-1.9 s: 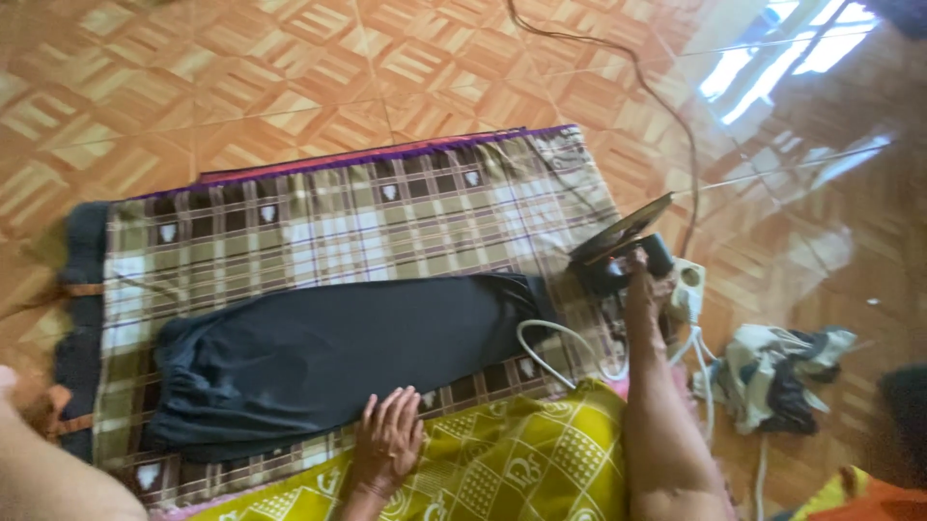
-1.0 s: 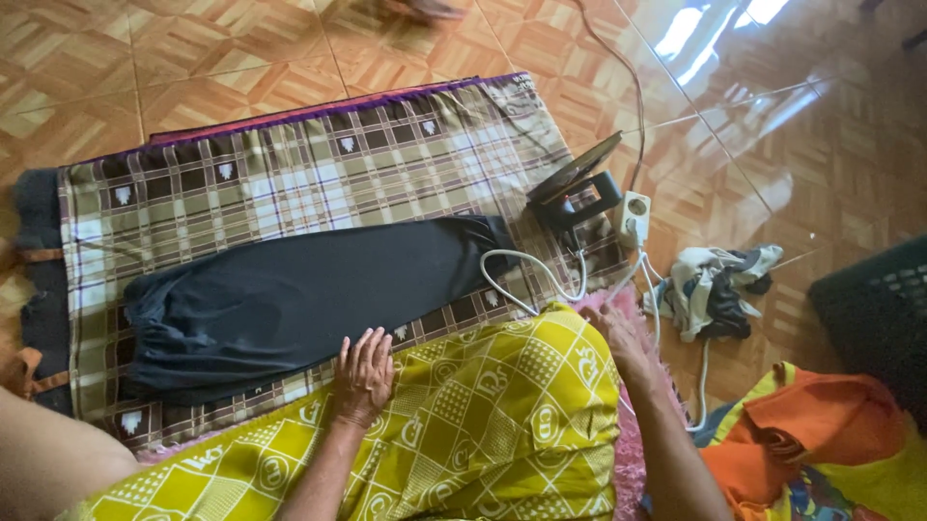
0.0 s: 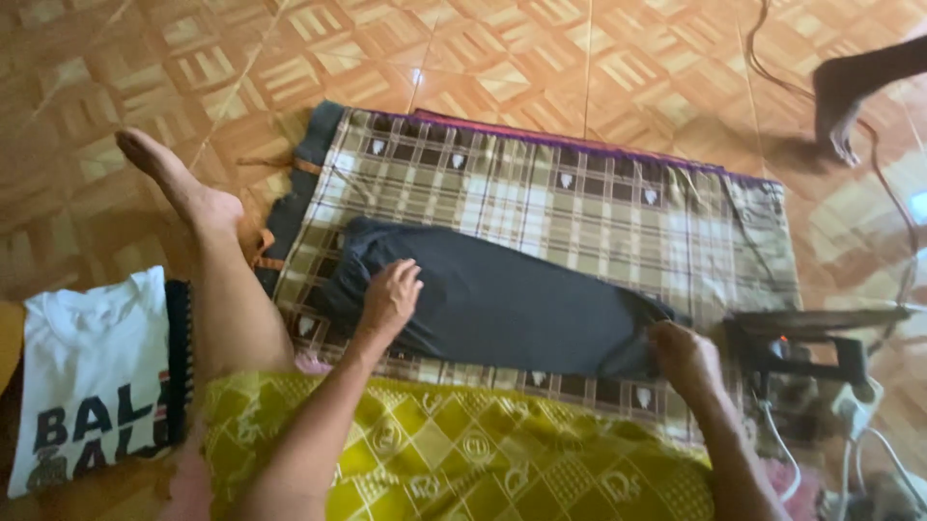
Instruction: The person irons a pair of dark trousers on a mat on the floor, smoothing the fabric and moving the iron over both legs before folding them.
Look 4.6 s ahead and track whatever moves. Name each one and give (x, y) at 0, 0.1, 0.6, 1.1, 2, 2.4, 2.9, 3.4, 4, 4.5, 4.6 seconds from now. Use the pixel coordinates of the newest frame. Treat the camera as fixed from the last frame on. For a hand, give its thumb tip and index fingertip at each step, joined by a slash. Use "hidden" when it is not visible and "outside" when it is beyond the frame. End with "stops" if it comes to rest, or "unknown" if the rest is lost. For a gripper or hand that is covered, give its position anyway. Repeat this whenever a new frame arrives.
dark trousers: (492, 304) (492, 304) (501, 301) (513, 242) (480, 282) stops
electric clothes iron: (804, 347) (804, 347) (804, 347) (804, 347) (804, 347) (804, 347) (804, 347) (798, 331) (598, 307) (609, 313) (631, 314)
white iron cord: (789, 470) (789, 470) (789, 470) (789, 470) (789, 470) (789, 470) (789, 470) (789, 470) (774, 487) (761, 493) (760, 491)
left hand: (422, 281)/(419, 267) (397, 253)/(397, 241) (388, 240)/(394, 237) (334, 175)/(341, 175) (339, 300)/(346, 298) (382, 311)/(376, 327) (423, 321)/(405, 325) stops
right hand: (656, 336)/(648, 331) (635, 319)/(627, 307) (632, 313)/(628, 303) (709, 273)/(706, 264) (674, 348)/(676, 348) (661, 328)/(667, 340) (697, 329)/(708, 336) (798, 380)/(818, 373) (557, 304)/(592, 297) (592, 290)/(613, 294) (617, 288)/(641, 296)

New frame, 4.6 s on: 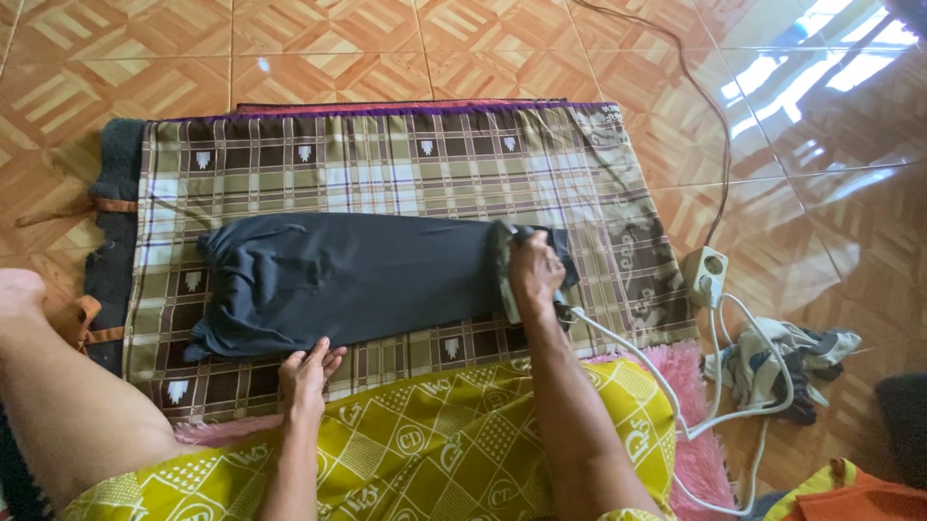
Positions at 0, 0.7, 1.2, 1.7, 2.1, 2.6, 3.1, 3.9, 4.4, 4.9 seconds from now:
electric clothes iron: (524, 269) (531, 268) (494, 296) (477, 264) (482, 270) (419, 250) (389, 275) (356, 258) (328, 235) (337, 241)
white iron cord: (666, 388) (666, 405) (675, 384) (655, 365) (661, 353) (605, 313) (578, 309) (521, 281) (494, 276) (507, 275)
left hand: (326, 339)/(319, 350) (325, 342)/(324, 351) (325, 340)/(317, 349) (324, 342)/(325, 348) (326, 338)/(323, 346) (325, 343)/(327, 347) (327, 342)/(334, 346) (330, 346)/(339, 358) (217, 289)/(208, 289) (232, 255)/(219, 265)
right hand: (508, 246)/(531, 247) (523, 237)/(535, 242) (461, 296)/(490, 283) (445, 251)/(469, 243) (449, 258)/(475, 254) (391, 244)/(419, 231) (372, 285)/(392, 266) (334, 263)/(359, 246) (312, 238)/(339, 223) (325, 242)/(357, 230)

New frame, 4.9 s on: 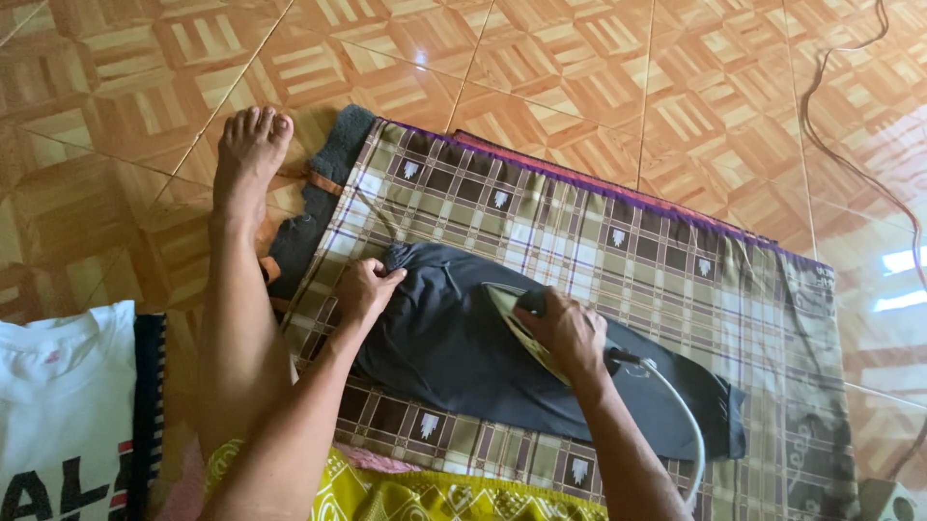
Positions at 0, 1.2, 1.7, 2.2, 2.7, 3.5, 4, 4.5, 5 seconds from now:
electric clothes iron: (547, 333) (498, 292) (520, 308) (605, 434) (538, 406) (495, 338) (503, 360) (514, 414) (518, 406)
white iron cord: (698, 441) (623, 396) (640, 409) outside outside (644, 460) (657, 477) outside outside
left hand: (404, 273)/(386, 275) (400, 263)/(389, 260) (404, 299)/(378, 280) (395, 312)/(377, 283) (398, 309)/(371, 282) (396, 306)/(371, 275) (393, 321)/(370, 286) (365, 340)/(351, 308) (376, 372)/(373, 378)
right hand: (513, 313)/(543, 311) (464, 273)/(494, 267) (484, 287)/(516, 278) (572, 430)/(604, 418) (500, 406)/(530, 388) (462, 321)/(495, 317) (466, 351)/(495, 339) (476, 411)/(507, 393) (476, 401)/(508, 388)

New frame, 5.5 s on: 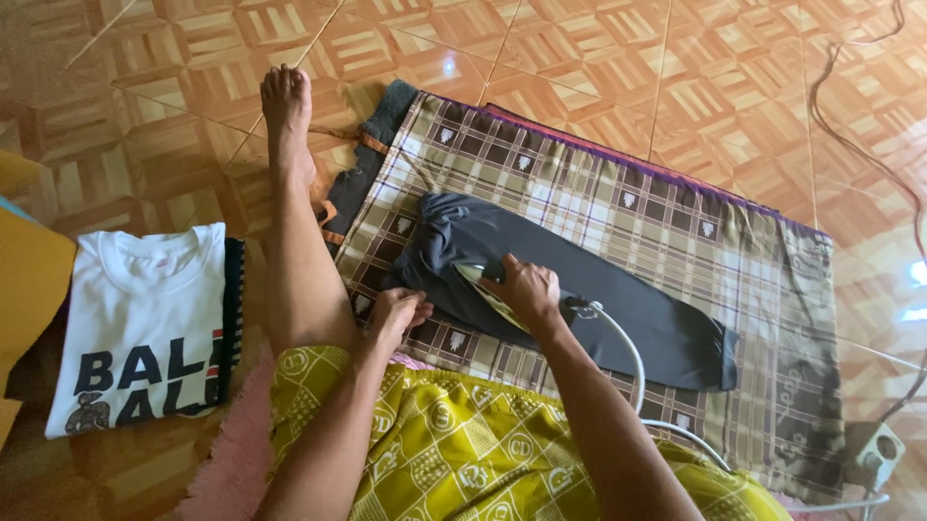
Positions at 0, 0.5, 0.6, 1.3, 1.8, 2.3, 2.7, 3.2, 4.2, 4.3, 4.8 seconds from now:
electric clothes iron: (514, 295) (559, 322) (580, 332) (534, 325) (498, 319) (534, 326) (486, 314) (512, 330) (651, 354) (670, 356) (657, 326)
white iron cord: (640, 384) (694, 410) (717, 428) (667, 418) (634, 410) (665, 419) (627, 404) (659, 408) (798, 481) (809, 482) (774, 456)
left hand: (422, 293)/(421, 296) (436, 291)/(425, 289) (435, 298)/(427, 292) (429, 284)/(416, 279) (405, 262)/(399, 257) (402, 272)/(403, 275) (399, 284)/(396, 284) (405, 284)/(399, 279) (425, 274)/(405, 261) (420, 267)/(402, 264) (412, 254)/(394, 243)
right hand: (481, 283)/(507, 276) (524, 312)/(551, 304) (545, 318)/(573, 313) (503, 317)/(528, 307) (464, 317)/(490, 306) (503, 319)/(529, 309) (453, 312)/(478, 299) (489, 333)/(507, 314) (616, 341)/(649, 340) (640, 339)/(673, 340) (635, 297)/(658, 305)

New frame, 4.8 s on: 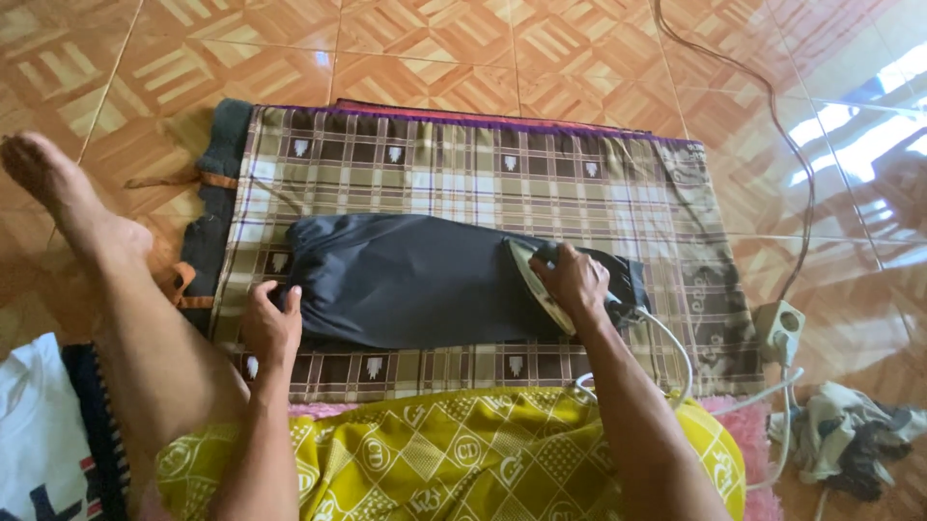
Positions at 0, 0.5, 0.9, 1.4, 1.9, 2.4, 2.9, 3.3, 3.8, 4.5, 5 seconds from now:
electric clothes iron: (559, 285) (742, 283) (610, 274) (442, 249) (452, 257) (399, 229) (404, 231) (537, 279) (594, 286) (706, 258) (746, 280)
white iron cord: (687, 376) (653, 394) (743, 373) (576, 318) (616, 321) (548, 304) (521, 314) (617, 371) (628, 385) (639, 379) (635, 344)
left hand: (295, 291)/(271, 286) (389, 319)/(378, 295) (432, 322)/(414, 299) (289, 256)/(271, 249) (299, 211)/(280, 209) (291, 216)/(272, 210) (319, 264)/(299, 246) (445, 342)/(434, 322) (453, 362)/(449, 338) (453, 361)/(446, 332) (450, 362)/(441, 330)
right hand: (530, 264)/(556, 264) (730, 250)/(736, 250) (574, 246)/(604, 246) (413, 245)/(438, 229) (427, 259)/(449, 244) (372, 230)/(391, 214) (374, 222)/(392, 209) (514, 251)/(536, 252) (598, 254)/(601, 259) (698, 249)/(697, 224) (752, 281)/(782, 291)

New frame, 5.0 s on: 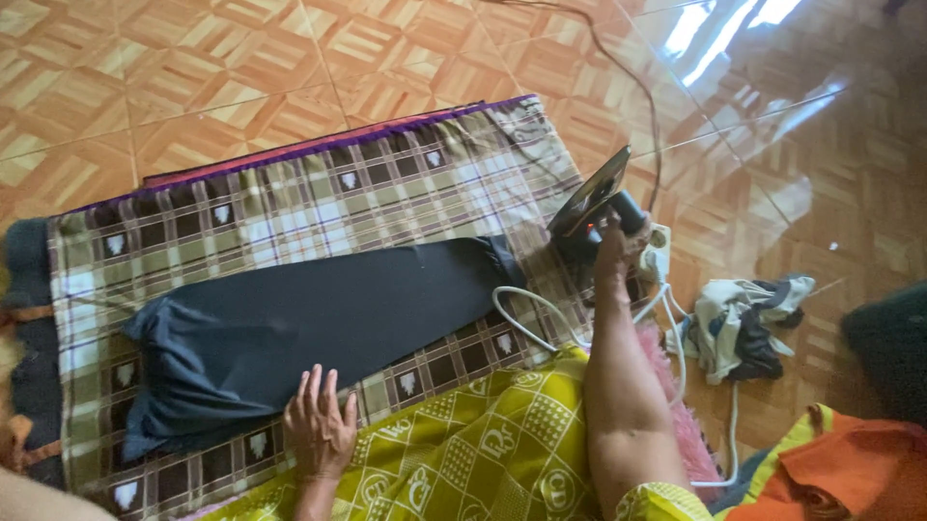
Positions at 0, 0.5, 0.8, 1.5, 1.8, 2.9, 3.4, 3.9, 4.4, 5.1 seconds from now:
dark trousers: (319, 333) (319, 333) (319, 333) (319, 333) (319, 333) (319, 333) (307, 324) (307, 319) (308, 321) (373, 326)
white iron cord: (536, 307) (541, 298) (541, 298) (564, 326) (616, 302) (657, 333) stops
left hand: (353, 398)/(331, 371) (353, 396)/(332, 369) (359, 400)/(343, 376) (368, 420)/(351, 392) (366, 423)/(352, 398) (375, 418)/(363, 401) (351, 335)/(354, 328) (387, 308)/(375, 311) (239, 343)/(230, 334) (247, 410)/(240, 398)
right hand: (614, 210)/(645, 209) (617, 236)/(641, 243) (608, 281)/(612, 273) (601, 350)/(591, 330) (648, 302)/(644, 296) (511, 256)/(530, 252) (447, 258)/(462, 244) (444, 267)/(460, 277) (432, 275)/(445, 278) (495, 292)/(508, 289)

